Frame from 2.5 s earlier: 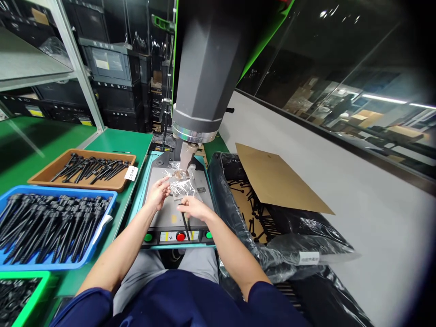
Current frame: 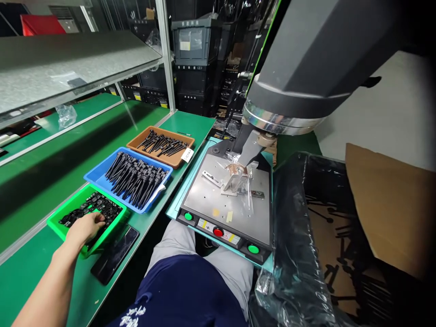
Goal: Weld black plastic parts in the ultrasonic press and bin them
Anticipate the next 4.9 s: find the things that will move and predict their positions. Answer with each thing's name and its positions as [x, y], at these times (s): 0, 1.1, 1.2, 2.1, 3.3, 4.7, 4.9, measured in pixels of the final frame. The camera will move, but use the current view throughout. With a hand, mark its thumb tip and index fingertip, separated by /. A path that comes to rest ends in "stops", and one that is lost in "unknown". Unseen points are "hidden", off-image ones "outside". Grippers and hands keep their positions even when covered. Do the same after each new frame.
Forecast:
clear plastic film: [241, 180] [241, 180] [241, 180] [241, 180] [241, 180] [233, 175] [232, 174]
black plastic stem with head: hidden hidden outside [211, 241] [212, 238] [243, 189] [239, 182]
small black plastic cap: hidden hidden hidden [202, 225] [206, 222] [248, 178] [245, 172]
left hand: [107, 222]/[106, 221] [191, 278]/[192, 276] [185, 280]/[191, 277] [199, 230]/[201, 222] [202, 225]/[204, 219] [228, 175]/[225, 164] [229, 174]/[224, 160]

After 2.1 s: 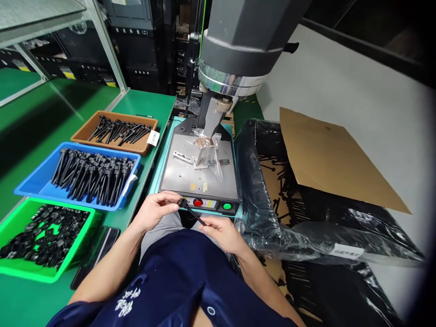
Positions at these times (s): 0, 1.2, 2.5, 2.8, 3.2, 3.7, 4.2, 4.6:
clear plastic film: [208, 153] [208, 153] [201, 150] [200, 149] [197, 148] [199, 148] [200, 147] [201, 150]
black plastic stem with head: [193, 213] [193, 210] [211, 161] [207, 156] [205, 148] stops
small black plastic cap: [181, 202] [185, 198] [214, 150] [210, 145] [206, 141] hidden hidden hidden
left hand: [179, 207]/[180, 200] [181, 202]/[182, 196] [196, 150]/[192, 141] [197, 149]/[190, 138] [196, 147]/[189, 135] [196, 147]/[189, 136] [196, 146]/[188, 135] [195, 149]/[189, 140]
right hand: [202, 227]/[196, 223] [204, 225]/[199, 219] [215, 152]/[217, 148] [210, 148]/[210, 144] [204, 142]/[208, 136] [209, 140]/[208, 134] [212, 138]/[207, 137] [207, 164]/[206, 158]

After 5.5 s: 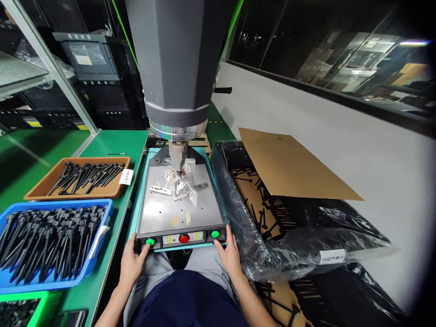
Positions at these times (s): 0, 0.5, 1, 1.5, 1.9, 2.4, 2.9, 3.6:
clear plastic film: [182, 183] [182, 183] [182, 183] [178, 185] [181, 181] [176, 180] [166, 176] [176, 183]
black plastic stem with head: [180, 180] [180, 180] [180, 180] hidden hidden hidden [180, 186] [180, 215]
small black plastic cap: hidden hidden hidden hidden hidden hidden [179, 176] [178, 216]
left hand: [148, 243]/[136, 232] [147, 242]/[140, 232] [152, 209]/[147, 201] [169, 181]/[166, 183] [170, 180]/[166, 178] [165, 177]/[162, 173] [158, 178]/[156, 170] unknown
right hand: [218, 238]/[227, 224] [217, 232]/[225, 221] [218, 233]/[225, 223] [178, 204]/[176, 196] [186, 183]/[191, 173] [181, 175]/[179, 169] [175, 179]/[177, 175] [169, 226]/[177, 216]

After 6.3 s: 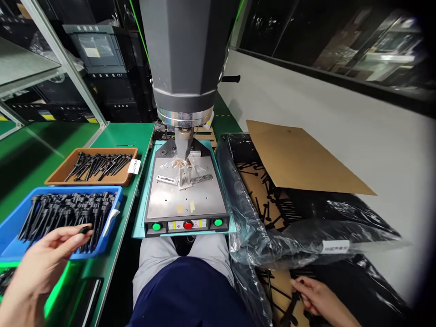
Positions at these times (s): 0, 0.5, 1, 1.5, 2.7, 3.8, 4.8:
black plastic stem with head: [292, 306] [189, 222] [187, 215] [185, 219] [192, 196] [188, 171] [185, 173]
small black plastic cap: [86, 229] [169, 211] [171, 208] [173, 209] [189, 183] hidden hidden
left hand: [96, 231]/[92, 226] [168, 217]/[165, 209] [168, 215]/[168, 208] [172, 212]/[172, 208] [180, 180]/[175, 175] [181, 172]/[174, 166] [181, 174]/[172, 167]
right hand: [292, 278]/[299, 288] [212, 227]/[210, 226] [206, 223]/[206, 221] [198, 229]/[198, 230] [190, 180]/[189, 178] [183, 162]/[183, 158] unknown

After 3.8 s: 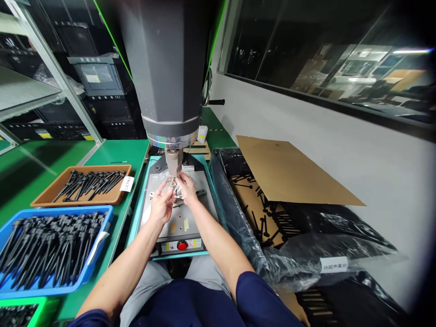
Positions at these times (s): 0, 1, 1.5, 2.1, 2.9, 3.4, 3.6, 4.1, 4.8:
left hand: [172, 190]/[166, 182] [172, 191]/[165, 184] [172, 191]/[163, 183] [171, 193]/[163, 187] [151, 224]/[142, 216] [146, 248]/[139, 231] [146, 248]/[139, 231] [153, 227]/[150, 220] [174, 194]/[171, 194]

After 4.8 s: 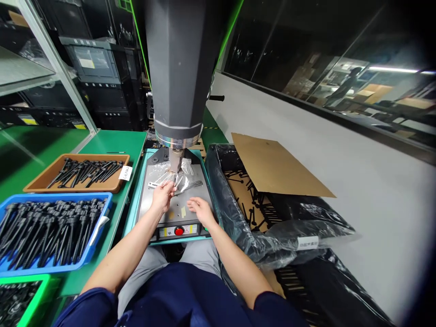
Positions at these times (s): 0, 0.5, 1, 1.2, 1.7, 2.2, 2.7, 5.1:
black plastic stem with head: hidden hidden [177, 175] [181, 190] [186, 215] [168, 213] hidden hidden
small black plastic cap: hidden hidden hidden [180, 178] [186, 211] [168, 210] hidden hidden
left hand: [175, 182]/[171, 182] [173, 180]/[169, 176] [173, 177]/[166, 170] [174, 182]/[166, 173] [169, 202]/[166, 202] [167, 224]/[166, 223] [7, 242]/[7, 238] [146, 221]/[144, 220]
right hand: [190, 200]/[189, 199] [181, 179]/[181, 174] [176, 169]/[175, 166] [177, 180]/[181, 178] [181, 220]/[181, 211] [163, 219]/[166, 206] [167, 223]/[168, 214] [267, 264]/[263, 269]

